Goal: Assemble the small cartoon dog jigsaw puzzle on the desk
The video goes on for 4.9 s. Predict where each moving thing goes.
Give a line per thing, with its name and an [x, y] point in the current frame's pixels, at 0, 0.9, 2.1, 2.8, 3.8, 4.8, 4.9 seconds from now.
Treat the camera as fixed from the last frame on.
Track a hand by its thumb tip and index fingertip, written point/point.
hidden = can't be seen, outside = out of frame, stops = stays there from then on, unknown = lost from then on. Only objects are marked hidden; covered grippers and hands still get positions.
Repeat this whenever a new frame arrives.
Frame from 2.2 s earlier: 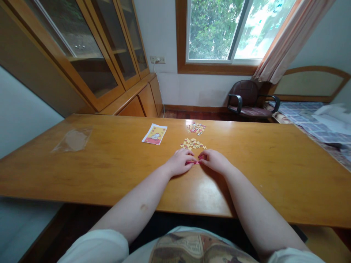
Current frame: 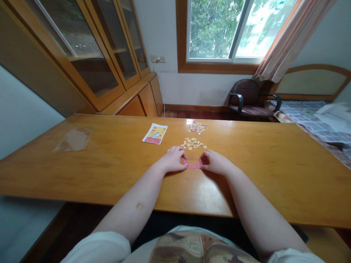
left hand: [187, 167]/[185, 160] [183, 154]/[181, 151] [175, 146]/[177, 146] [190, 154]/[194, 147] [175, 144]/[179, 144] [182, 148]/[184, 150] [181, 148]/[183, 148]
right hand: [202, 167]/[203, 161] [201, 162]/[204, 159] [197, 145]/[195, 143] [201, 146]/[201, 147] [194, 151]/[193, 151] stops

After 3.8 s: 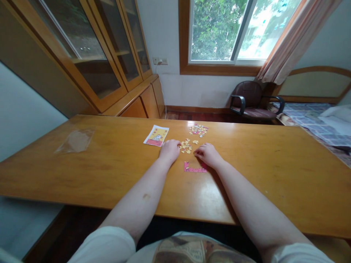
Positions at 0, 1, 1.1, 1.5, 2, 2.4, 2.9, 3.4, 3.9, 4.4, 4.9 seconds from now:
left hand: [177, 147]/[180, 146] [184, 151]/[186, 152] [183, 150]/[185, 151] [176, 147]/[181, 146] [182, 149]/[185, 147] [180, 148]/[183, 144] [180, 148]/[182, 144] [183, 149]/[186, 148] [188, 153]/[187, 152] [186, 151]/[186, 150] [191, 155]/[192, 147]
right hand: [195, 154]/[195, 154] [197, 155]/[196, 156] [197, 155]/[195, 156] [192, 158]/[190, 150] [193, 154]/[193, 146] [206, 147]/[202, 146] [214, 145]/[210, 145] [209, 150]/[210, 151] [203, 151]/[203, 152] [208, 149]/[205, 149] [198, 152]/[196, 144]

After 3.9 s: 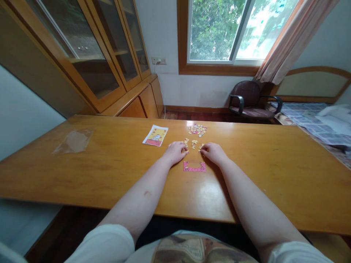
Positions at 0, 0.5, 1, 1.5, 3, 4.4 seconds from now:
left hand: [187, 152]/[187, 152] [185, 150]/[186, 149] [190, 155]/[192, 146] [192, 156]/[193, 148] [191, 156]/[193, 148] [193, 159]/[197, 151]
right hand: [202, 151]/[202, 152] [207, 149]/[204, 149] [197, 151]/[196, 144] [196, 151]/[195, 146] [201, 150]/[199, 150] [200, 150]/[198, 149]

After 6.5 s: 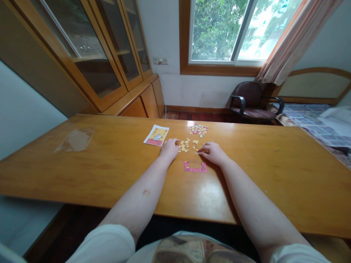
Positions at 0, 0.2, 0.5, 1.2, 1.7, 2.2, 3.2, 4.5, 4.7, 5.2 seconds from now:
yellow puzzle piece: hidden hidden [207, 146] [206, 145] hidden hidden [207, 147] [199, 154] stops
left hand: [176, 146]/[179, 142] [171, 147]/[176, 142] [175, 147]/[179, 143] [181, 146]/[183, 145] [190, 152]/[193, 151] [193, 155]/[196, 153] [194, 158]/[199, 153] [194, 159]/[198, 153] stops
right hand: [200, 153]/[199, 152] [202, 150]/[201, 150] [209, 146]/[207, 146] [209, 146]/[207, 146] [206, 146]/[205, 144] [206, 146]/[206, 145] [207, 147]/[207, 147] [200, 156]/[198, 154] [199, 156]/[199, 155] [206, 149]/[204, 148]

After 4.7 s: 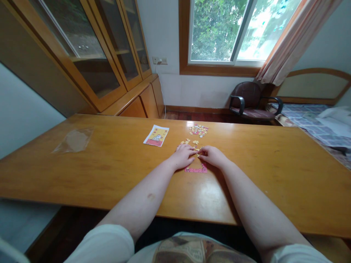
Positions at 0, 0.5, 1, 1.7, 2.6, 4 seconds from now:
left hand: [194, 159]/[198, 153] [193, 157]/[198, 151] [195, 161]/[200, 156] [177, 145]/[182, 143] [181, 145]/[183, 144] [175, 147]/[178, 144]
right hand: [200, 157]/[199, 155] [206, 149]/[204, 149] [209, 150]/[210, 149] [207, 147]/[205, 147] [204, 151]/[202, 150] [192, 159]/[185, 159]

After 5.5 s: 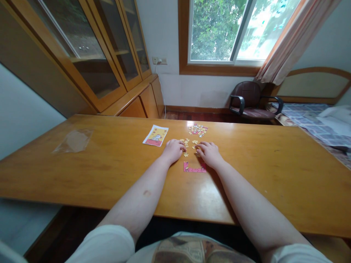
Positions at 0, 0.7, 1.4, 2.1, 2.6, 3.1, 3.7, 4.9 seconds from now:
yellow puzzle piece: [186, 155] [186, 155] [187, 153] [185, 152] hidden hidden [192, 156] [195, 155]
left hand: [181, 149]/[186, 152] [184, 149]/[188, 147] [187, 153]/[185, 150] [185, 152]/[185, 153] [191, 155]/[194, 152] [191, 156]/[195, 157] [191, 156]/[193, 156] [195, 156]/[194, 155]
right hand: [198, 149]/[197, 147] [199, 150]/[199, 151] [197, 152]/[198, 151] [196, 153]/[197, 150] [204, 146]/[202, 147] [204, 146]/[203, 147] [201, 151]/[199, 153] [198, 152]/[196, 153]

